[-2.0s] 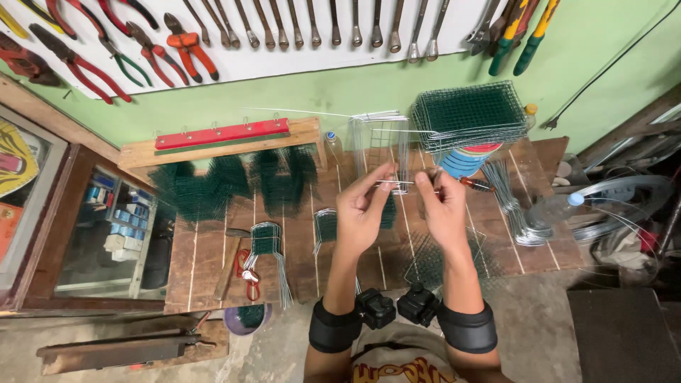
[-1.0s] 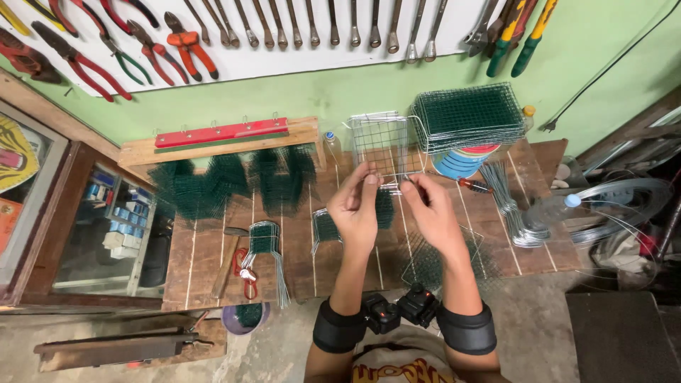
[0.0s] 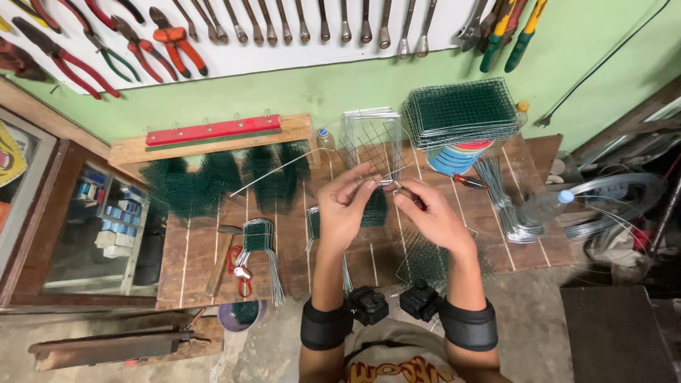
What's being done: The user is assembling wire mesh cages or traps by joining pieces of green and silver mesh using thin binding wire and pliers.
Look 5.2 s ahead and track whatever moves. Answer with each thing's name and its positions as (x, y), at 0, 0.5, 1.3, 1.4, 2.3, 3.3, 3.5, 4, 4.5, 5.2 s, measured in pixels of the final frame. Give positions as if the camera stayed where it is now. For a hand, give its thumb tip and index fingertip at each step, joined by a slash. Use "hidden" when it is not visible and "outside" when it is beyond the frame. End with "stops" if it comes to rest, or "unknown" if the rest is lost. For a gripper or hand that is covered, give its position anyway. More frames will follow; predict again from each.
small green wire mesh square: (371, 153) (370, 154) (370, 158) (371, 161) (364, 157) (371, 181) (370, 175) (372, 174) (383, 174) (389, 181)
bent silver wire frame with long tail: (360, 160) (358, 162) (359, 164) (359, 165) (352, 156) (367, 179) (361, 168) (374, 153) (382, 167) (388, 171)
left hand: (372, 185)/(370, 166) (378, 183)/(372, 164) (375, 187)/(370, 169) (376, 187)/(371, 170) (369, 182)/(364, 168) (375, 187)/(377, 176) (373, 185)/(372, 173) (372, 193)/(366, 170) (378, 205)/(379, 180) (383, 210)/(387, 188)
right hand: (396, 200)/(391, 188) (395, 190)/(392, 194) (390, 188)/(391, 208) (391, 189)/(393, 209) (384, 207)/(389, 178) (391, 212)/(389, 182) (389, 215)/(384, 181) (391, 198)/(391, 185) (391, 206)/(400, 185) (394, 210)/(401, 192)

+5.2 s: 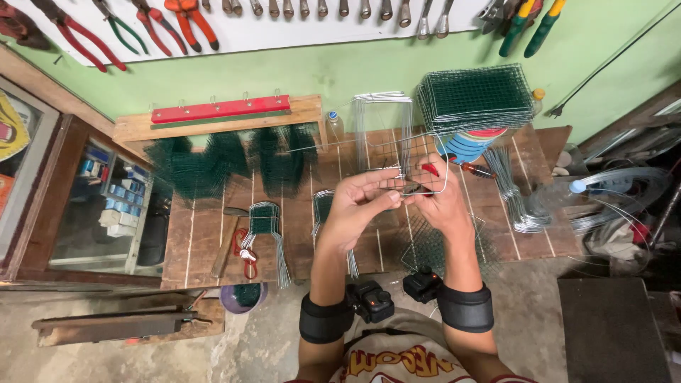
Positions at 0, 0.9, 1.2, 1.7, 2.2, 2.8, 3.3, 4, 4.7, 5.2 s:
small green wire mesh square: (400, 166) (394, 159) (390, 160) (393, 168) (403, 176) (407, 182) (408, 184) (393, 177) (392, 165) (386, 173)
bent silver wire frame with long tail: (399, 156) (385, 150) (379, 161) (393, 146) (396, 167) (398, 173) (400, 173) (397, 157) (390, 154) (392, 155)
small red-handled pliers: (422, 182) (415, 185) (414, 182) (421, 179) (419, 189) (422, 190) (423, 191) (422, 190) (419, 189) (444, 188)
left hand: (394, 196)/(398, 173) (397, 191)/(394, 169) (395, 181)/(393, 166) (387, 187)/(383, 161) (384, 201)/(388, 180) (389, 204)/(396, 184) (390, 205)/(392, 178) (396, 196)/(387, 170) (390, 190)/(382, 168) (395, 196)/(380, 166)
right hand: (403, 197)/(411, 178) (402, 187)/(404, 183) (397, 177)/(396, 175) (399, 196)/(403, 176) (397, 217)/(402, 186) (401, 222)/(412, 190) (401, 221)/(417, 194) (398, 200)/(415, 194) (390, 199)/(412, 180) (430, 190)/(427, 182)

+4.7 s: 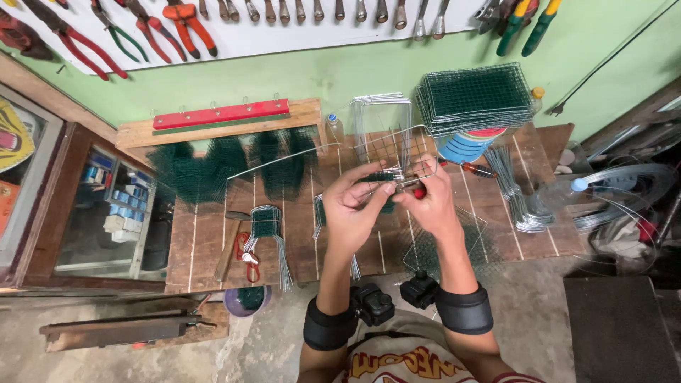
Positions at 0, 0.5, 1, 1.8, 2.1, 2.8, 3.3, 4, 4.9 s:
bent silver wire frame with long tail: (387, 152) (389, 154) (396, 148) (391, 144) (389, 144) (385, 149) (392, 142) (393, 138) (387, 140)
small red-handled pliers: (417, 187) (442, 185) (445, 180) (432, 178) (427, 181) (427, 179) (434, 173) (435, 171) (428, 174)
left hand: (388, 188)/(379, 166) (393, 194)/(377, 164) (390, 198)/(383, 166) (377, 184)/(371, 165) (371, 178)/(364, 164) (371, 181)/(368, 170) (379, 177)/(374, 166) (386, 185)/(375, 160) (378, 177)/(369, 163)
right hand: (388, 198)/(411, 178) (428, 188)/(425, 180) (427, 172)/(428, 186) (415, 175)/(414, 187) (408, 174)/(411, 184) (409, 174)/(412, 181) (415, 166)/(437, 185) (418, 165)/(428, 184) (409, 167)/(414, 178)

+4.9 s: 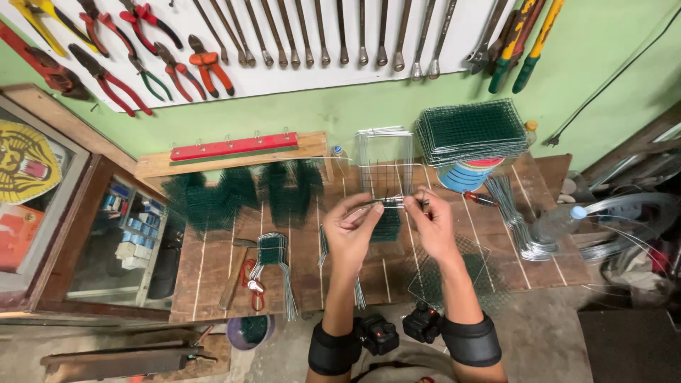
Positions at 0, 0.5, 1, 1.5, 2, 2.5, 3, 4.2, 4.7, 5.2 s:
bent silver wire frame with long tail: (385, 174) (384, 173) (382, 173) (387, 169) (379, 173) (384, 169) (377, 171) (373, 182) (370, 185) (374, 178)
small red-handled pliers: (425, 205) (423, 203) (421, 203) (423, 207) (417, 207) (417, 207) (418, 213) (413, 217) (412, 212) (419, 212)
left hand: (377, 208)/(368, 195) (378, 208)/(369, 193) (372, 212)/(362, 191) (402, 219)/(394, 187) (387, 211)/(383, 194) (385, 212)/(377, 186) (381, 206)/(373, 186) (377, 209)/(374, 195) (375, 211)/(374, 199) (374, 210)/(370, 194)
right hand: (406, 199)/(411, 210) (407, 197)/(410, 212) (405, 197)/(410, 213) (415, 192)/(412, 208) (403, 201)/(401, 215) (402, 201)/(400, 215) (397, 212)/(394, 202) (390, 209)/(391, 206) (389, 204)/(397, 212) (409, 199)/(402, 200)

